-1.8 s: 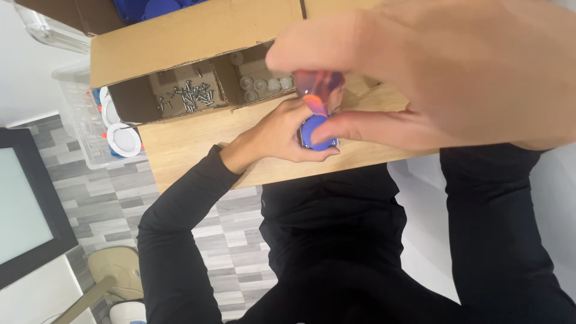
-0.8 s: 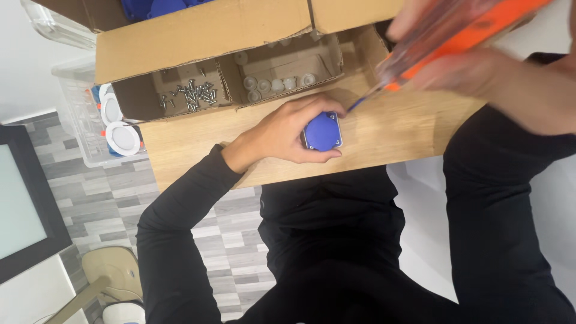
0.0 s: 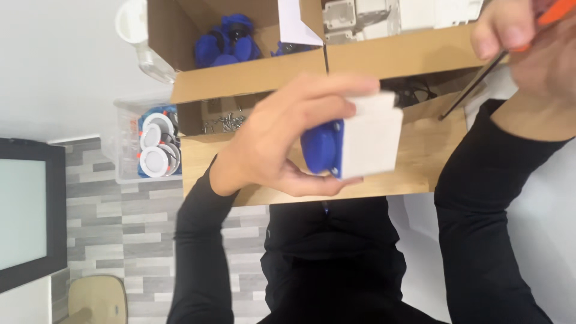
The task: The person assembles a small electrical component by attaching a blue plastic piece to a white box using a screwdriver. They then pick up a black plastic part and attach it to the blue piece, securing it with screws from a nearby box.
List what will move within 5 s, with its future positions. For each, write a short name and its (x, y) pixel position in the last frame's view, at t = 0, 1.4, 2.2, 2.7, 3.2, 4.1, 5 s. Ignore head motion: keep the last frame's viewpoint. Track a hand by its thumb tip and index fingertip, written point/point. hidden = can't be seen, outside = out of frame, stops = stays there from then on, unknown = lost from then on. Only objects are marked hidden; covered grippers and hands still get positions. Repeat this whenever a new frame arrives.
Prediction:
orange-handled screwdriver: hidden (430, 134) (425, 144) (417, 176) (444, 174) (418, 173) (421, 155)
assembled white socket box with blue lid: (356, 140) (345, 121) (346, 128) (341, 144) (353, 137) (342, 139) (323, 136)
left hand: (356, 179)/(353, 120) (325, 147)/(327, 109) (330, 148)/(335, 115) (332, 192)/(328, 91) (340, 185)/(313, 67) (338, 203)/(315, 90) (346, 183)/(319, 103)

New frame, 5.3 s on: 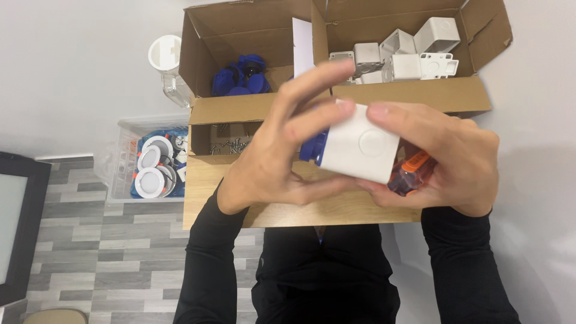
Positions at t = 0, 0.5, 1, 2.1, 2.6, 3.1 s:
orange-handled screwdriver: (411, 174) (410, 149) (403, 168) (407, 161) (387, 193) (314, 209)
assembled white socket box with blue lid: (353, 144) (345, 125) (345, 124) (320, 137) (184, 126) (115, 120)
left hand: (356, 175)/(344, 105) (340, 153)/(337, 114) (349, 185)/(348, 81) (344, 173)/(336, 101) unknown
right hand: (357, 174)/(378, 115) (375, 198)/(395, 74) (356, 146)/(374, 125) (360, 137)/(356, 132) (368, 242)/(333, 177) (270, 239)/(261, 223)

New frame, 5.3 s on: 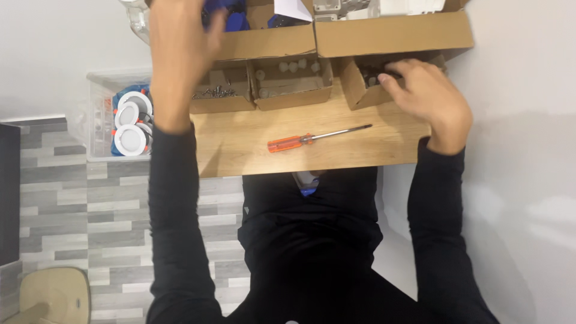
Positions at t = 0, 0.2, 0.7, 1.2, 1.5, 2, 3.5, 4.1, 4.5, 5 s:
blue socket piece with black terminal core: hidden (269, 97) (330, 156) (327, 148) (327, 145) (331, 140) (332, 138) (331, 141) (331, 142) (330, 147)
black square gasket: hidden hidden hidden (393, 68) (389, 114) (344, 140) (333, 138) (332, 142) (332, 143) (331, 148)
right hand: (384, 74)/(387, 69) (380, 61)/(394, 69) (397, 67)/(405, 55) (401, 65)/(398, 64) (402, 113)/(402, 114) (349, 141)/(350, 140) (336, 141)/(337, 139) (335, 148)/(337, 147) (335, 151)/(336, 148) (335, 155)/(337, 152)

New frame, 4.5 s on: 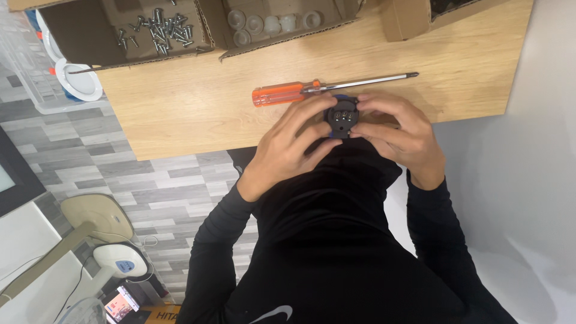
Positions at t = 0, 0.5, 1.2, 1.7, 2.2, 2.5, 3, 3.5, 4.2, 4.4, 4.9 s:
blue socket piece with black terminal core: (342, 118) (340, 121) (318, 140) (312, 144) (304, 146) (249, 144) (238, 133) (252, 142) (271, 147) (279, 140) (299, 133)
black square gasket: (343, 120) (341, 122) (322, 137) (316, 141) (308, 144) (251, 142) (243, 131) (255, 142) (274, 147) (284, 139) hidden
white plastic housing box: hidden hidden hidden hidden hidden (350, 107) (300, 131) (300, 131) (306, 128) (308, 128) (309, 124)
left hand: (341, 136)/(334, 125) (343, 136)/(341, 106) (334, 148)/(321, 127) (332, 154)/(310, 126) (324, 162)/(298, 124) (274, 163)/(238, 119) (248, 154)/(226, 115) (280, 167)/(229, 111) (293, 160)/(258, 120) (293, 160)/(272, 129) (306, 155)/(301, 131)

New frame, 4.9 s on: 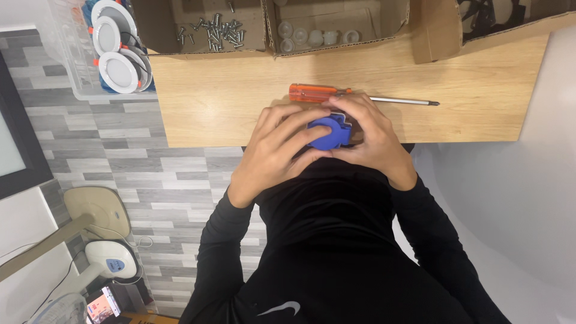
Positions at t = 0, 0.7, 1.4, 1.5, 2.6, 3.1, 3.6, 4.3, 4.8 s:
blue socket piece with black terminal core: (328, 132) (330, 129) (326, 133) (326, 135) (328, 133) (329, 134) (328, 131) (326, 134) (334, 150)
white plastic housing box: (337, 126) (327, 127) (322, 133) (322, 135) (325, 133) (326, 133) (326, 128) (326, 131) (336, 128)
small white threaded plug: hidden hidden hidden hidden hidden (314, 51) (371, 128) (355, 131) (361, 132)
left hand: (332, 152)/(332, 129) (332, 149)/(333, 137) (329, 152)/(325, 139) (329, 152)/(322, 141) (336, 150)/(332, 135) (337, 149)/(327, 135) (336, 146)/(335, 129) (333, 148)/(329, 130) (339, 154)/(339, 151)
right hand: (315, 147)/(331, 98) (314, 144)/(329, 98) (357, 105)/(349, 63) (333, 89)/(318, 55) (296, 28)/(296, 20) (320, 51)/(303, 49) (361, 138)/(371, 118) (354, 134)/(354, 124) (362, 135)/(361, 121)

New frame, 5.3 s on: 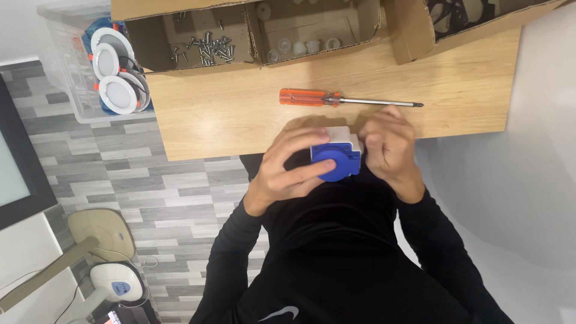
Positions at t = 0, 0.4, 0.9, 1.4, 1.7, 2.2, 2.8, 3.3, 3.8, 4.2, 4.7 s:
orange-handled screwdriver: (340, 100) (340, 100) (340, 100) (340, 100) (340, 100) (336, 104) (412, 88) (263, 39) (261, 32) (373, 61) (420, 113)
blue socket piece with black terminal core: (335, 161) (319, 158) (337, 170) (326, 169) (321, 169) (298, 184) (320, 159) (336, 140) (334, 138) (331, 143) (331, 143)
white plastic housing box: (336, 140) (324, 147) (334, 143) (325, 142) (317, 143) (303, 161) (318, 155) (334, 140) (332, 137) (326, 142) (326, 142)
small white threaded plug: (361, 144) (348, 154) hidden hidden hidden hidden hidden hidden hidden hidden hidden
small metal screw: hidden hidden hidden hidden hidden hidden hidden hidden hidden (209, 60) (260, 108)
left hand: (336, 169)/(336, 166) (324, 172)/(319, 155) (337, 176)/(337, 184) (327, 175)/(331, 175) (315, 184)/(330, 180) (303, 194)/(303, 186) (327, 170)/(322, 156) (342, 151)/(336, 135) (341, 150)/(337, 131) (282, 140)/(268, 120) (268, 115)/(262, 100)
right hand: (370, 140)/(362, 143) (345, 165)/(350, 147) (373, 139)/(358, 160) (363, 144)/(349, 140) (356, 119)/(343, 140) (300, 107)/(295, 91) (400, 108)/(424, 84) (260, 63)/(269, 36) (259, 54)/(268, 24) (385, 87)/(453, 65) (455, 134)/(507, 115)

